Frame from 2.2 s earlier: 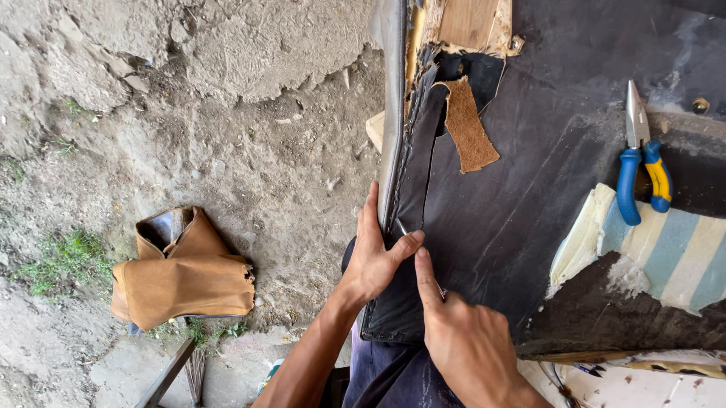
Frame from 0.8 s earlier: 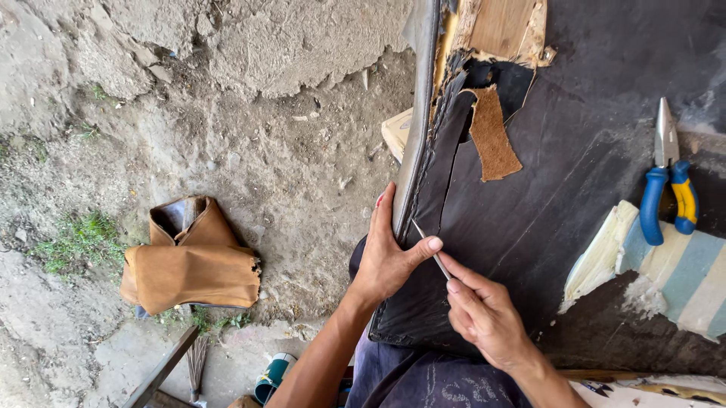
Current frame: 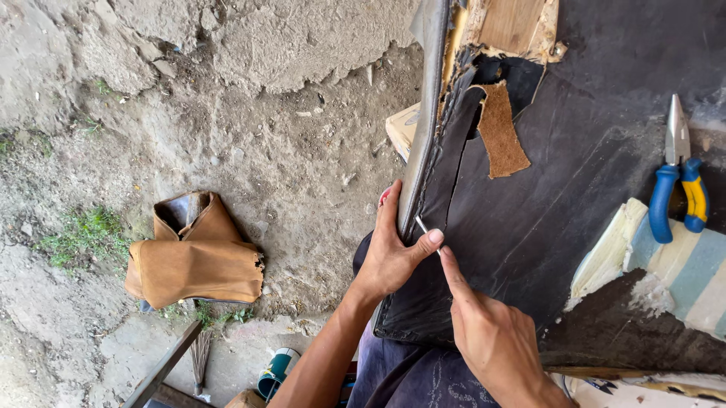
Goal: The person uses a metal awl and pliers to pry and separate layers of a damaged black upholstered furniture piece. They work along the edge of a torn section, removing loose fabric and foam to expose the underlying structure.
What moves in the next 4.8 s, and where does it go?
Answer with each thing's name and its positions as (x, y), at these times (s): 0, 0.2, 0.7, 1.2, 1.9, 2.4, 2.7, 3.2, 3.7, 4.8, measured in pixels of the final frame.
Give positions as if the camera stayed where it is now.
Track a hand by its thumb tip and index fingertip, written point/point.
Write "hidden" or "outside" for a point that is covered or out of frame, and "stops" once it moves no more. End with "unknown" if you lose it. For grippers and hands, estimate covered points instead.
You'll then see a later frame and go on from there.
metal awl with gray handle: (446, 261) (449, 255) (459, 267) (470, 286) (459, 286) (458, 286) (458, 290) (463, 300) (454, 284) (456, 299)
left hand: (443, 237)/(394, 182) (442, 233)/(394, 179) (437, 228)/(391, 181) (445, 254)/(386, 189) (439, 250)/(385, 196) (439, 253)/(387, 196) (435, 248)/(387, 195) (439, 251)/(386, 197) (433, 255)/(386, 197) (427, 239)/(385, 195)
right hand: (452, 301)/(447, 241) (456, 299)/(446, 237) (448, 275)/(429, 244) (458, 289)/(443, 253) (451, 300)/(442, 251) (455, 313)/(444, 252) (457, 314)/(440, 253) (464, 286)/(427, 268) (451, 286)/(442, 247) (446, 305)/(437, 244)

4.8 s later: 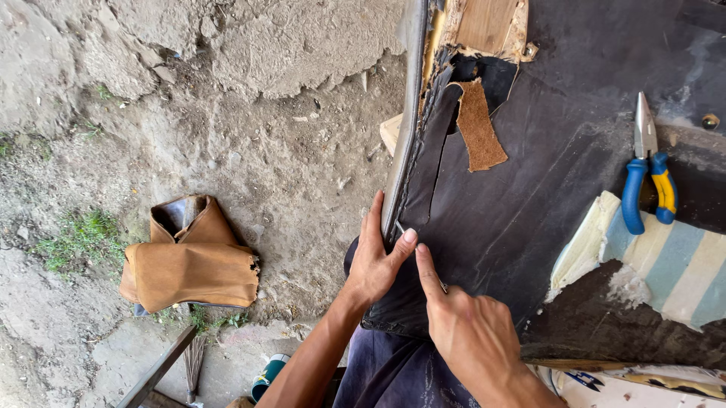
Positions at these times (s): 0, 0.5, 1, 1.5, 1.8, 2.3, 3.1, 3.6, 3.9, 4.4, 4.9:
metal awl with gray handle: (434, 275) (427, 272) (548, 273) (493, 292) (493, 292) (493, 292) (408, 306) (498, 282) (589, 239) (588, 222) (586, 226)
blue and yellow needle-nose pliers: (647, 162) (647, 162) (647, 162) (656, 158) (609, 199) (461, 270) (456, 265) (432, 274) (441, 297) (435, 283) (448, 280)
left hand: (417, 234)/(378, 195) (420, 237)/(379, 194) (427, 240)/(380, 196) (432, 236)/(387, 196) (433, 233)/(386, 192) (418, 245)/(372, 207) (386, 325)/(376, 320) (447, 320)/(440, 306) (575, 272)/(552, 254) (566, 267)/(546, 244) (366, 210)/(367, 204)
right hand: (435, 299)/(427, 240) (437, 282)/(416, 254) (536, 281)/(544, 254) (609, 183)/(673, 149) (587, 224)/(573, 199) (471, 271)/(445, 265) (445, 266)/(444, 270) (430, 295)/(425, 281) (449, 293)/(424, 296) (450, 282)/(418, 287) (451, 292)/(432, 279)

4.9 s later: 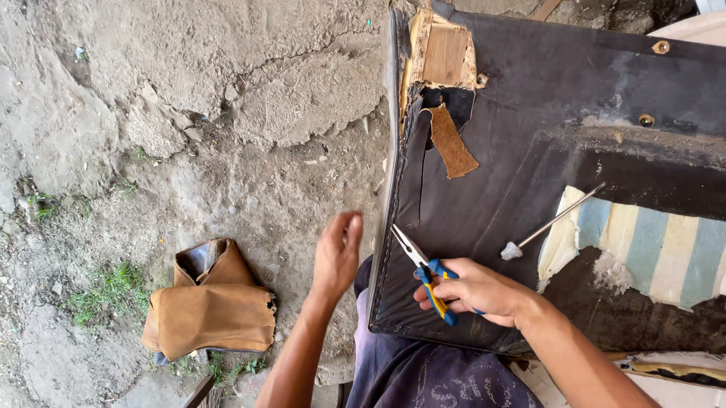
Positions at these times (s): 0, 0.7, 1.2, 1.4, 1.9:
blue and yellow needle-nose pliers: (429, 269) (433, 261) (431, 251) (431, 255) (426, 261)
left hand: (358, 217)/(360, 213) (404, 261)/(372, 227) stops
right hand: (438, 288)/(421, 280) (428, 279)/(429, 260) (436, 268)/(420, 265) (424, 268)/(424, 272) (418, 279)/(424, 265)

